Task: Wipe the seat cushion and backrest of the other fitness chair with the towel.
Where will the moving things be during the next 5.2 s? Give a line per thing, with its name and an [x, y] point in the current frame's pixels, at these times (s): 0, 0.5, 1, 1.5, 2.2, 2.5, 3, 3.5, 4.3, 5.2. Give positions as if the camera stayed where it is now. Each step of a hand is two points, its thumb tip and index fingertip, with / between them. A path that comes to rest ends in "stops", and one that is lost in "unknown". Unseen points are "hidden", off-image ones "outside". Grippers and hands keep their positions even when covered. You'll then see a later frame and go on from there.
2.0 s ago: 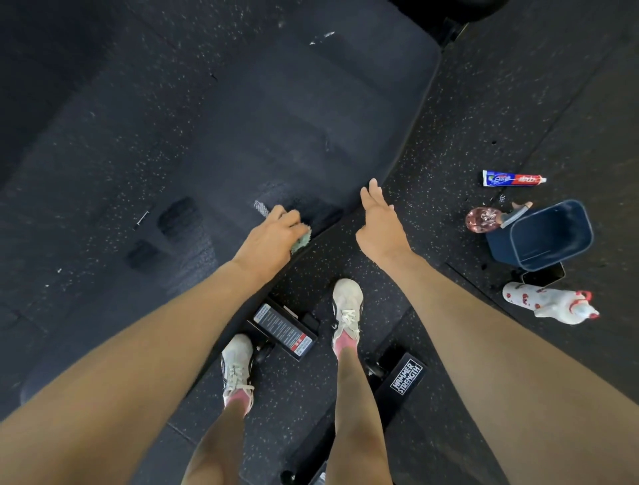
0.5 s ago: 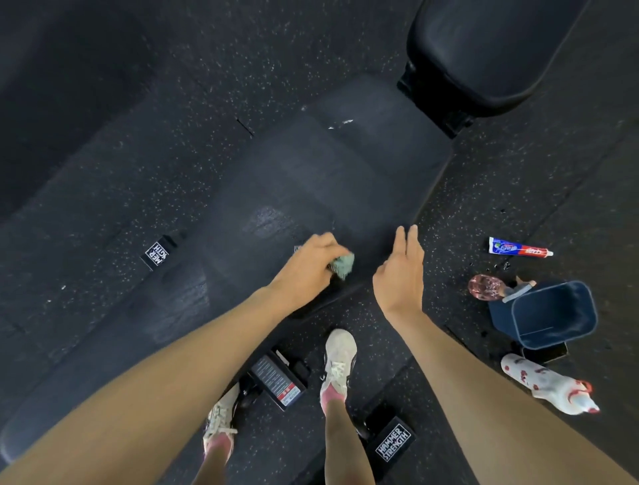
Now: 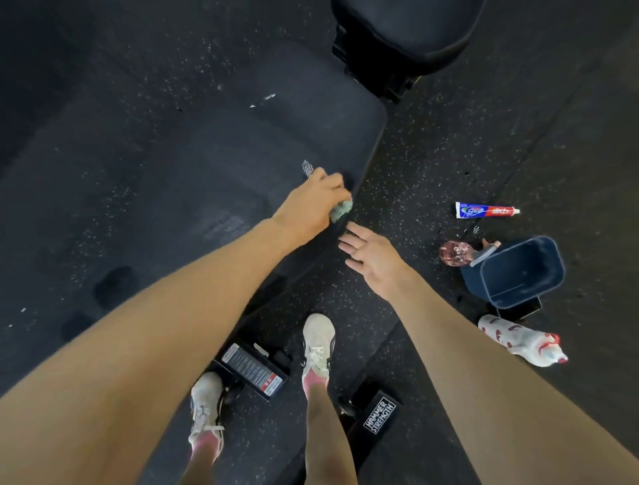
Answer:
small green towel: [340, 209] [298, 273] [301, 277] [289, 295] [229, 175] [279, 234] [215, 136] [245, 100] [269, 137] [276, 83]
left hand: [317, 202]/[345, 194] [278, 257]/[314, 256] [279, 263]/[316, 260] [264, 287]/[300, 278] [206, 191]/[225, 172] [257, 244]/[273, 235] [193, 151]/[211, 128] [222, 119]/[234, 97] [242, 137]/[265, 124] [248, 75]/[276, 73]
right hand: [358, 261]/[348, 229] [355, 254]/[346, 228] [361, 254]/[347, 233] [350, 249]/[347, 234] [285, 247]/[336, 203] [289, 246]/[338, 204] [273, 221]/[327, 191] [280, 138]/[321, 85] stops

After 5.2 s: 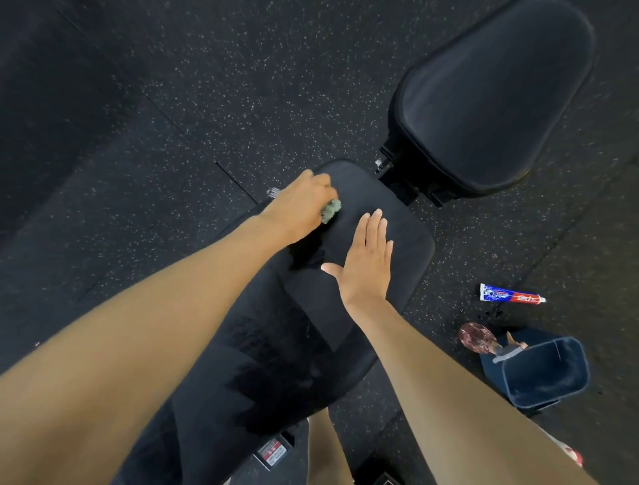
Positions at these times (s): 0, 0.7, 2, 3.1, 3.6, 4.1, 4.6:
small green towel: [330, 209] [328, 214] [327, 239] [322, 380] [322, 357] [240, 221] [339, 182]
left hand: [305, 202]/[331, 197] [304, 217]/[319, 201] [302, 257]/[320, 229] [302, 378]/[331, 363] [296, 358]/[322, 341] [219, 236]/[226, 210] [314, 183]/[331, 166]
right hand: [327, 259]/[372, 213] [326, 258]/[372, 213] [376, 276]/[379, 232] [367, 356]/[367, 308] [365, 340]/[370, 302] [298, 251]/[328, 199] [323, 226]/[347, 188]

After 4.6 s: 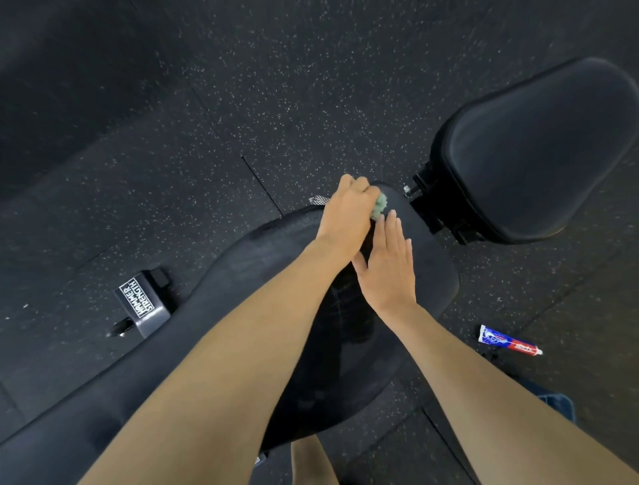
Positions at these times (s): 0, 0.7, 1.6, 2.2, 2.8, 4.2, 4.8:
small green towel: [378, 205] [267, 251] [265, 230] [178, 281] [216, 405] [283, 380] [346, 331]
left hand: [354, 201]/[372, 188] [242, 264]/[261, 242] [241, 230]/[266, 213] [155, 302]/[173, 275] [188, 409]/[223, 386] [259, 403]/[277, 370] [322, 340]/[342, 320]
right hand: [355, 246]/[384, 212] [331, 257]/[355, 223] [297, 251]/[317, 216] [281, 289]/[294, 252] [273, 356]/[284, 311] [333, 379]/[346, 335] [405, 351]/[421, 313]

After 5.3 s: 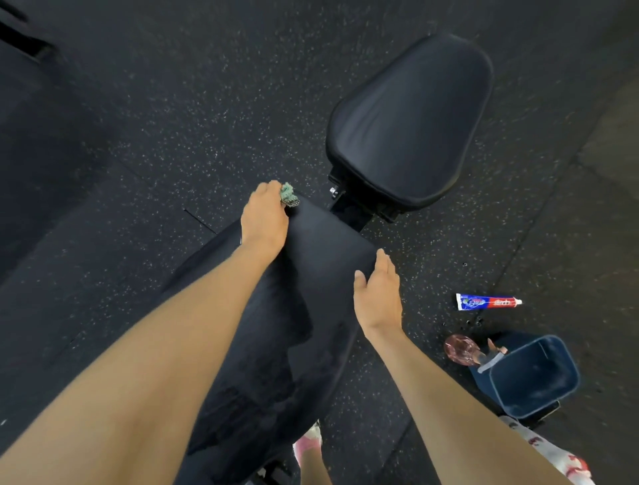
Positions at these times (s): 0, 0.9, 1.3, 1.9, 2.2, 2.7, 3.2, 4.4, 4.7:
small green towel: [289, 195] [328, 198] [378, 226] [364, 223] [401, 256] [372, 242] [350, 299] [352, 297] [344, 315]
left hand: [273, 201]/[277, 193] [315, 208]/[327, 193] [368, 226]/[366, 220] [351, 218]/[356, 217] [390, 250]/[392, 243] [394, 273]/[399, 270] [380, 327]/[386, 323] [378, 332]/[383, 324] [368, 351]/[373, 345]
right hand: [362, 269]/[383, 247] [376, 276]/[379, 274] [364, 274]/[364, 275] [362, 273]/[372, 270] [364, 286]/[365, 284] [354, 351]/[346, 335] [347, 367]/[341, 347] [332, 355]/[341, 351] [310, 384]/[317, 368]

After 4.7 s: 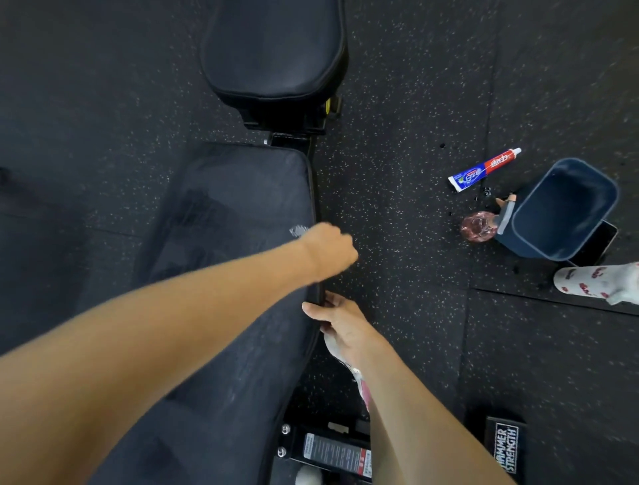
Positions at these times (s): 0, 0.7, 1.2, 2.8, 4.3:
small green towel: [301, 232] [308, 265] [304, 236] [344, 303] [310, 382]
left hand: [340, 253]/[347, 248] [340, 291]/[354, 278] [340, 250]/[346, 240] [337, 298]/[347, 294] [301, 380]/[317, 378]
right hand: [293, 308]/[302, 295] [311, 310]/[312, 313] [309, 297]/[307, 312] [368, 282]/[329, 285] [333, 311]/[312, 321]

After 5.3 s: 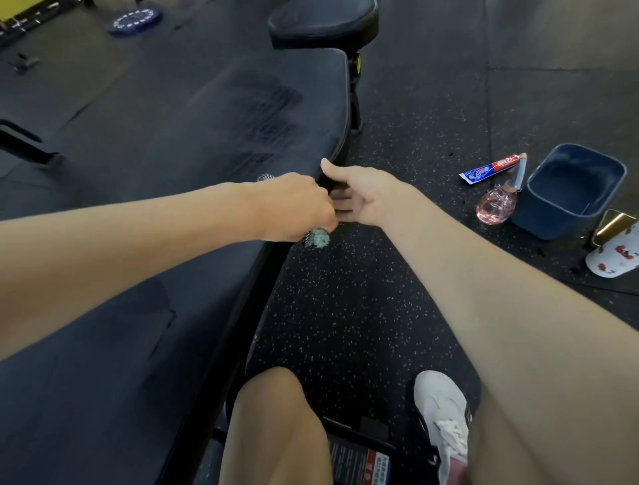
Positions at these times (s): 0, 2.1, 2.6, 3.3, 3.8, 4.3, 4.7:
small green towel: [316, 238] [295, 289] [297, 289] [258, 404] [191, 372] [155, 429] outside
left hand: [303, 216]/[326, 227] [277, 264]/[288, 266] [284, 267]/[313, 269] [248, 358]/[263, 368] [221, 424]/[224, 421] [223, 458]/[244, 443] outside
right hand: [314, 166]/[319, 182] [275, 193]/[285, 205] [282, 193]/[290, 202] [282, 194]/[294, 209] [222, 285]/[262, 298] [253, 345]/[242, 372] [203, 446]/[226, 456]

